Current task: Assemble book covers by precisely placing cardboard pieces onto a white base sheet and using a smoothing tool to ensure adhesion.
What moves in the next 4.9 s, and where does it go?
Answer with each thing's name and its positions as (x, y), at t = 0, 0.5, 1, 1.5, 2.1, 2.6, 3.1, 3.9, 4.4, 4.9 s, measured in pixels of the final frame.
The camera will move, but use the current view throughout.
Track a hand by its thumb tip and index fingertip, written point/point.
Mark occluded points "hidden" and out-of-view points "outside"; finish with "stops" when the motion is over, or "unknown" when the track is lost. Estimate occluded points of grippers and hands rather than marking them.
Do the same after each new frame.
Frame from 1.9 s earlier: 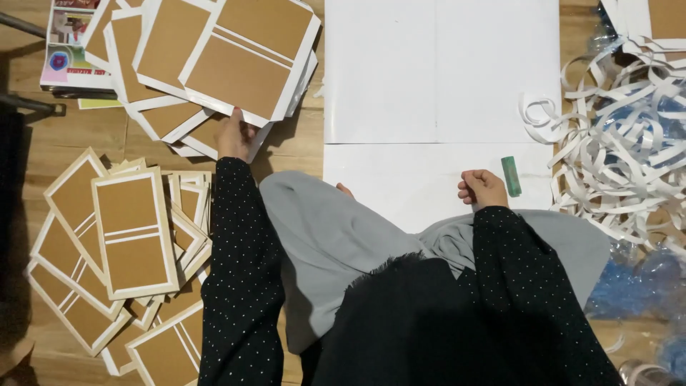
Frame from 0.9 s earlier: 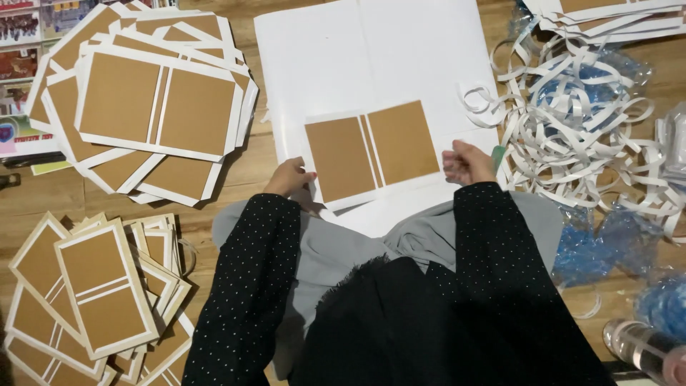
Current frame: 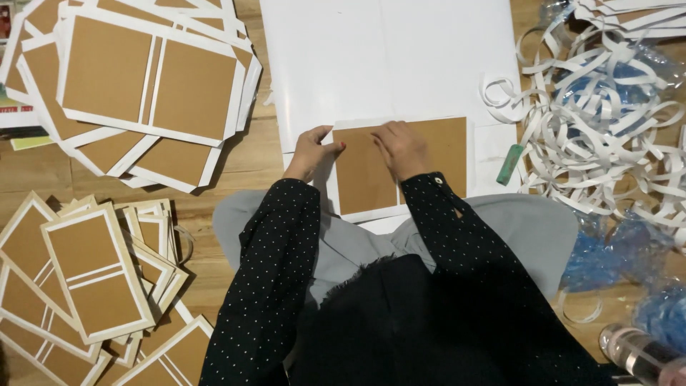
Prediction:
white tape backing strip: hidden hidden (395, 103) (657, 116) hidden hidden hidden hidden hidden hidden
left hand: (346, 147)/(343, 131) (348, 142)/(340, 125) (344, 143)/(341, 123) (338, 148)/(340, 129) (379, 147)/(384, 127) (377, 146)/(392, 129) (384, 155)/(397, 135) (384, 151)/(398, 129) (385, 154)/(399, 134) (387, 158)/(398, 136)
right hand: (377, 138)/(377, 134) (348, 120)/(350, 124) (409, 97)/(410, 94) (632, 131)/(650, 128) (407, 146)/(408, 131) (407, 146)/(408, 133) (408, 144)/(407, 140) (412, 147)/(409, 133) (414, 151)/(407, 135) (436, 147)/(433, 135)

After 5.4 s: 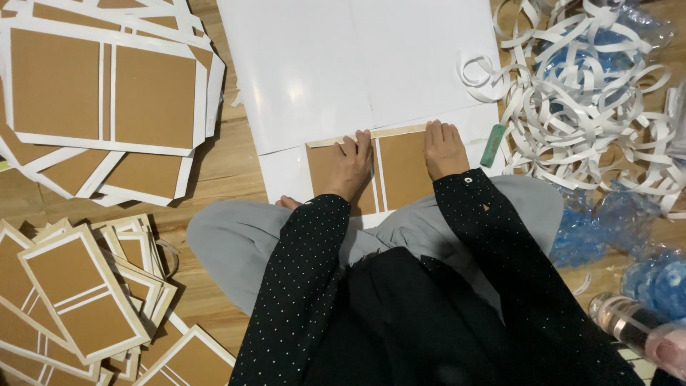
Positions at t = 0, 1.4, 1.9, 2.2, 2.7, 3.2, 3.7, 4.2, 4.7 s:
brown cardboard book cover with white flaps: (378, 173) (371, 164) (371, 165) (370, 162) stops
left hand: (362, 153)/(366, 133) (316, 160)/(313, 131) (325, 158)/(322, 132) (355, 151)/(353, 128) (321, 158)/(317, 132) (358, 154)/(362, 127) (362, 145)/(359, 124) (360, 147)/(360, 125) (358, 150)/(358, 124)
right hand: (430, 140)/(431, 126) (373, 151)/(365, 131) (372, 143)/(365, 130) (369, 141)/(362, 126) (421, 128)/(418, 115) (388, 139)/(379, 122) (380, 142)/(370, 125) (379, 142)/(370, 127) (391, 136)/(383, 119)

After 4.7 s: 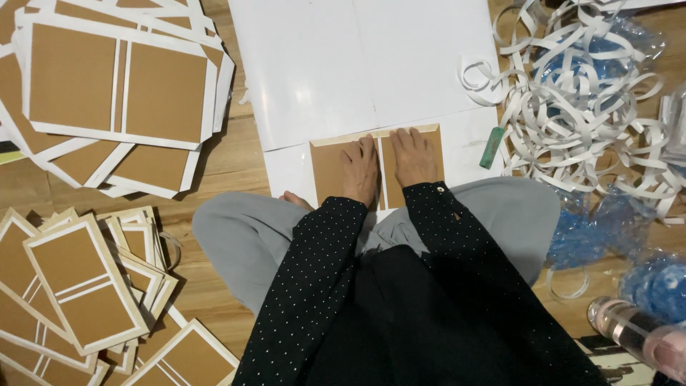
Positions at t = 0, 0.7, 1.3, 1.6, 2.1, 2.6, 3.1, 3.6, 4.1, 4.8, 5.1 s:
brown cardboard book cover with white flaps: (379, 172) (383, 183) (364, 119) (365, 123) (360, 116) (358, 118) (358, 112) (357, 148) (349, 179) (357, 143) (359, 157)
green smoothing tool: (492, 147) (492, 147) (492, 147) (501, 156) (409, 156) (380, 43) (418, 171) (440, 156) (439, 153) (452, 168) (452, 157)
left hand: (367, 164)/(368, 138) (367, 163)/(370, 141) (384, 150)/(376, 112) (378, 177)/(368, 136) (362, 172)/(357, 125) (367, 169)/(356, 120) (366, 168)/(355, 118) (354, 195)/(351, 164) (359, 188)/(367, 152) (316, 163)/(310, 154) (240, 136)/(255, 132)
right hand: (400, 151)/(392, 135) (428, 135)/(429, 135) (453, 147)/(461, 146) (491, 156)/(508, 152) (412, 160)/(410, 151) (390, 47)/(388, 42) (419, 175)/(420, 163) (416, 162)/(429, 152) (410, 166)/(416, 159) (416, 158)/(436, 144) (423, 155)/(431, 136)

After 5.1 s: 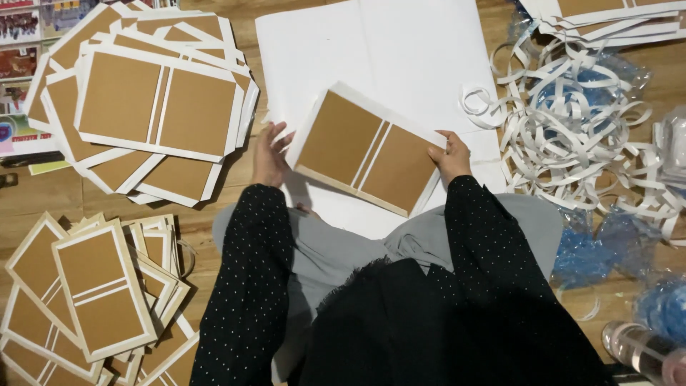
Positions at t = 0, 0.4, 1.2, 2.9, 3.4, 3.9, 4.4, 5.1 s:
brown cardboard book cover with white flaps: (370, 153) (378, 187) (377, 187) (376, 180) (390, 193) (386, 205) (386, 207) (382, 199)
green smoothing tool: (454, 151) (452, 134) (480, 118) stops
left hand: (268, 121)/(280, 123) (323, 154)/(318, 145) (330, 157)/(330, 141) (313, 158)/(320, 145) (345, 165)/(341, 151) (362, 184)/(357, 158) stops
right hand: (428, 151)/(435, 135) (433, 151)/(438, 134) (341, 143)/(340, 147) (588, 151)/(623, 137) (413, 170)/(420, 140) (403, 178)/(407, 160) (401, 185)/(401, 157) (396, 176)/(393, 157)

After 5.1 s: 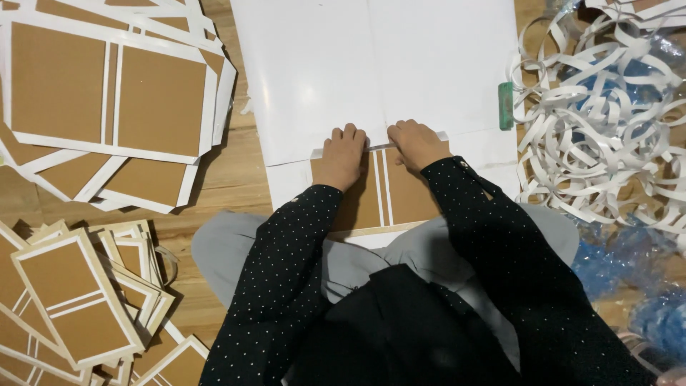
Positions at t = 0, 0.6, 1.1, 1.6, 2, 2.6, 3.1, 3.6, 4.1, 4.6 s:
brown cardboard book cover with white flaps: (383, 189) (382, 189) (382, 188) (376, 184) (376, 191) (383, 193) (382, 189) (382, 186) (365, 115) (359, 112)
green smoothing tool: (506, 106) (506, 106) (506, 106) (506, 106) (506, 106) (506, 106) (506, 106) (506, 106) (506, 106) (497, 87)
left hand: (359, 168)/(360, 145) (353, 178)/(371, 151) (361, 174)/(374, 151) (351, 165)/(344, 145) (345, 178)/(310, 159) (367, 187)/(367, 156) (345, 179)/(333, 157) (340, 182)/(316, 152) (384, 164)/(370, 127) (375, 178)/(361, 129)
right hand: (398, 163)/(395, 140) (396, 161)/(391, 149) (396, 161)/(388, 151) (405, 162)/(406, 141) (432, 166)/(432, 143) (416, 168)/(412, 143) (423, 164)/(419, 142) (435, 144)/(441, 139) (441, 144)/(435, 141) (488, 92)/(503, 88)

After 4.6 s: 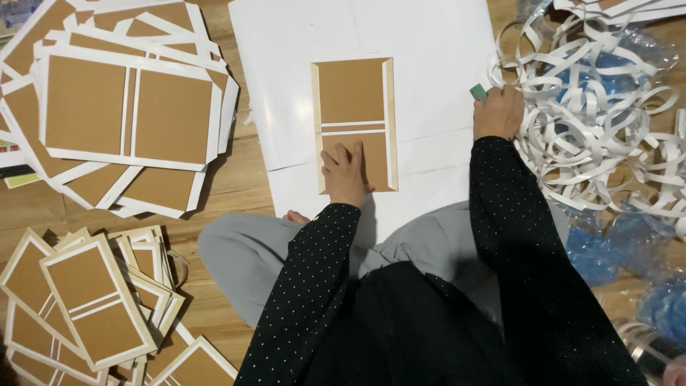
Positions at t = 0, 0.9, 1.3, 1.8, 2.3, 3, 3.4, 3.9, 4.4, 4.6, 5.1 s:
brown cardboard book cover with white flaps: (354, 127) (353, 118) (354, 110) (357, 124) (372, 156) (359, 181) (354, 180) (360, 178) (360, 178) (368, 176) (368, 170)
green smoothing tool: (482, 96) (390, 51) (395, 174) (451, 173) (451, 173) (451, 173) (451, 173) (451, 173) (451, 173) (451, 173) hidden
short white tape backing strip: hidden hidden hidden hidden hidden hidden hidden (311, 114) (564, 80) hidden hidden
left hand: (373, 189)/(356, 143) (374, 179)/(356, 130) (369, 172)/(355, 125) (335, 162)/(317, 153) (354, 196)/(344, 191) (316, 137)/(310, 132) (317, 135)/(306, 118) (323, 135)/(314, 116) (319, 133)/(315, 112) (323, 126)/(325, 109) (329, 122)/(338, 104)
right hand: (478, 103)/(491, 98) (395, 58)/(402, 54) (401, 176)/(400, 172) (411, 172)/(411, 155) (407, 174)/(421, 165) (393, 186)/(401, 167) (311, 123)/(311, 122) (318, 107)/(319, 111) (561, 93)/(572, 75) (432, 87)/(426, 72) (378, 120)/(369, 98)

